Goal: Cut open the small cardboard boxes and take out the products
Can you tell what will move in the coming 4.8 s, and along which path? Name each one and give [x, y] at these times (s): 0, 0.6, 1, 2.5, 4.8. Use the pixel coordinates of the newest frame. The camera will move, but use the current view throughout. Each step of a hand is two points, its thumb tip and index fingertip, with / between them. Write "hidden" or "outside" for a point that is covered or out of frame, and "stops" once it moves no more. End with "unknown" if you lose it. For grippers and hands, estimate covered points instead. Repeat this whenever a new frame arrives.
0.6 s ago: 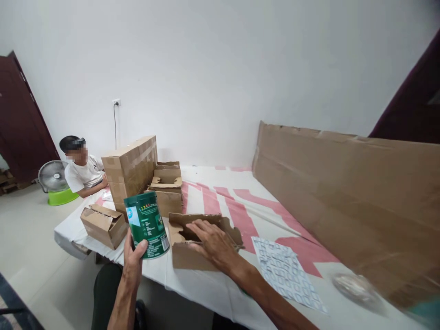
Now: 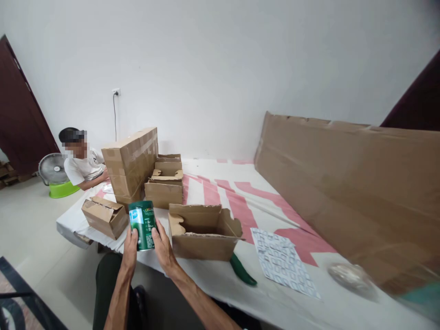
green can: [143, 225] [144, 218] [149, 211] [140, 228] [176, 178]
left hand: [135, 228]/[139, 223] [134, 221]/[139, 215] [156, 236]/[143, 209] [144, 248]/[135, 238] [177, 191]/[170, 187]
right hand: [153, 227]/[152, 216] [156, 221]/[154, 212] [163, 227]/[164, 205] [218, 249]/[223, 247] [228, 254]/[226, 241]

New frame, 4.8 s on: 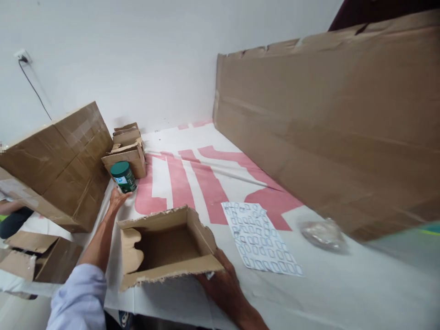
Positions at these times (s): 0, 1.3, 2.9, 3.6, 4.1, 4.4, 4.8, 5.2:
open small cardboard box: [169, 247] [119, 249] [148, 276] [141, 270] [141, 270] [140, 271] [137, 283] [138, 283]
left hand: [133, 190]/[125, 185] [113, 291]/[101, 255] [119, 329]/[110, 264] [123, 320]/[117, 269] [122, 321]/[116, 270] [123, 320]/[115, 265] [123, 320]/[115, 263] [124, 324]/[114, 263]
right hand: [198, 262]/[193, 247] [201, 259]/[201, 245] [211, 266]/[209, 254] [211, 263]/[208, 253] [194, 285]/[190, 270] [187, 286]/[172, 282] [187, 292]/[170, 296] [182, 274]/[182, 289]

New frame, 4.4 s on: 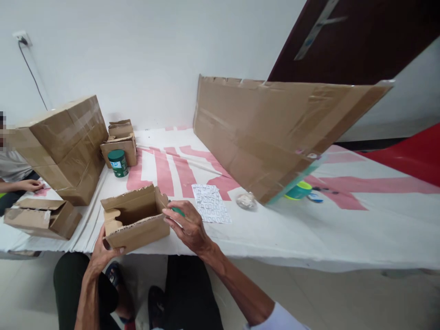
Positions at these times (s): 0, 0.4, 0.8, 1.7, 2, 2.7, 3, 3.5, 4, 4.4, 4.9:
open small cardboard box: [135, 221] [136, 220] [137, 221] [165, 238] [163, 236] [160, 234] [162, 223] [165, 219] [139, 214] [140, 232] [142, 213]
left hand: [124, 247]/[115, 222] [124, 247]/[115, 220] [126, 248]/[114, 220] [136, 258]/[119, 221] unknown
right hand: [168, 216]/[160, 211] [168, 215]/[159, 214] [166, 206]/[166, 215] [145, 254]/[141, 243] outside/[105, 293] [151, 272]/[146, 245] [200, 235]/[187, 228] [195, 228]/[189, 220] [183, 224]/[182, 209] [171, 258]/[165, 221] [157, 236]/[160, 205]

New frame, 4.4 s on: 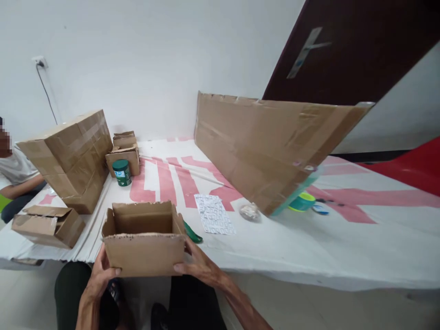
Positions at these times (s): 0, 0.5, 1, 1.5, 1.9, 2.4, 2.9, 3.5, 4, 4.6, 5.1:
open small cardboard box: [144, 240] [146, 222] [117, 183] [117, 180] stops
left hand: [118, 270]/[115, 244] [120, 249]/[115, 240] [126, 253]/[127, 246] [125, 249]/[126, 244] [126, 232]/[125, 230] [129, 198]/[125, 200] [128, 193]/[124, 197] unknown
right hand: [176, 268]/[169, 230] [161, 245]/[164, 214] [127, 195]/[139, 180] [182, 235]/[178, 228] [193, 239]/[188, 229] [193, 237]/[189, 229] [194, 237]/[190, 229] [195, 236]/[189, 227] [193, 235]/[188, 227] [191, 235]/[188, 230] [190, 241]/[190, 234]

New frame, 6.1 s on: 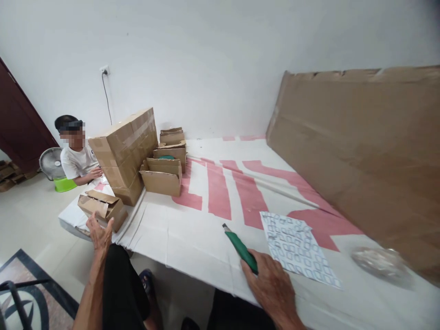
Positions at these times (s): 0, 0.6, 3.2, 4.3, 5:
small cardboard box with slit top: [102, 210] [103, 209] [188, 238] [195, 231] [190, 227]
left hand: [111, 218]/[96, 210] [112, 218]/[97, 208] [155, 260]/[155, 225] [168, 261]/[152, 222] [180, 260]/[158, 220]
right hand: [246, 260]/[246, 253] [246, 260]/[246, 253] [247, 268]/[247, 259] [247, 266]/[246, 256] [198, 253]/[186, 246]

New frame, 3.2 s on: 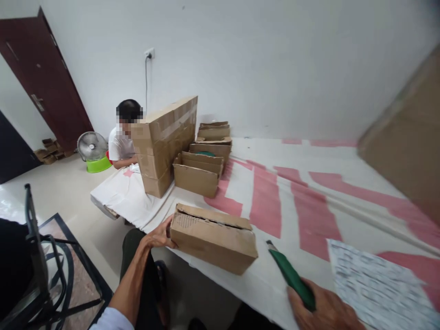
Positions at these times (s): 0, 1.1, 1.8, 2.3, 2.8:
small cardboard box with slit top: [213, 238] [223, 234] [220, 229] [221, 232] [221, 233]
left hand: [179, 250]/[183, 216] [195, 255]/[181, 213] [210, 257]/[192, 212] [215, 261]/[197, 214] [214, 262]/[198, 215]
right hand: [291, 289]/[293, 280] [293, 287]/[293, 277] [242, 256]/[230, 246] [216, 237]/[217, 245] [216, 234]/[218, 245]

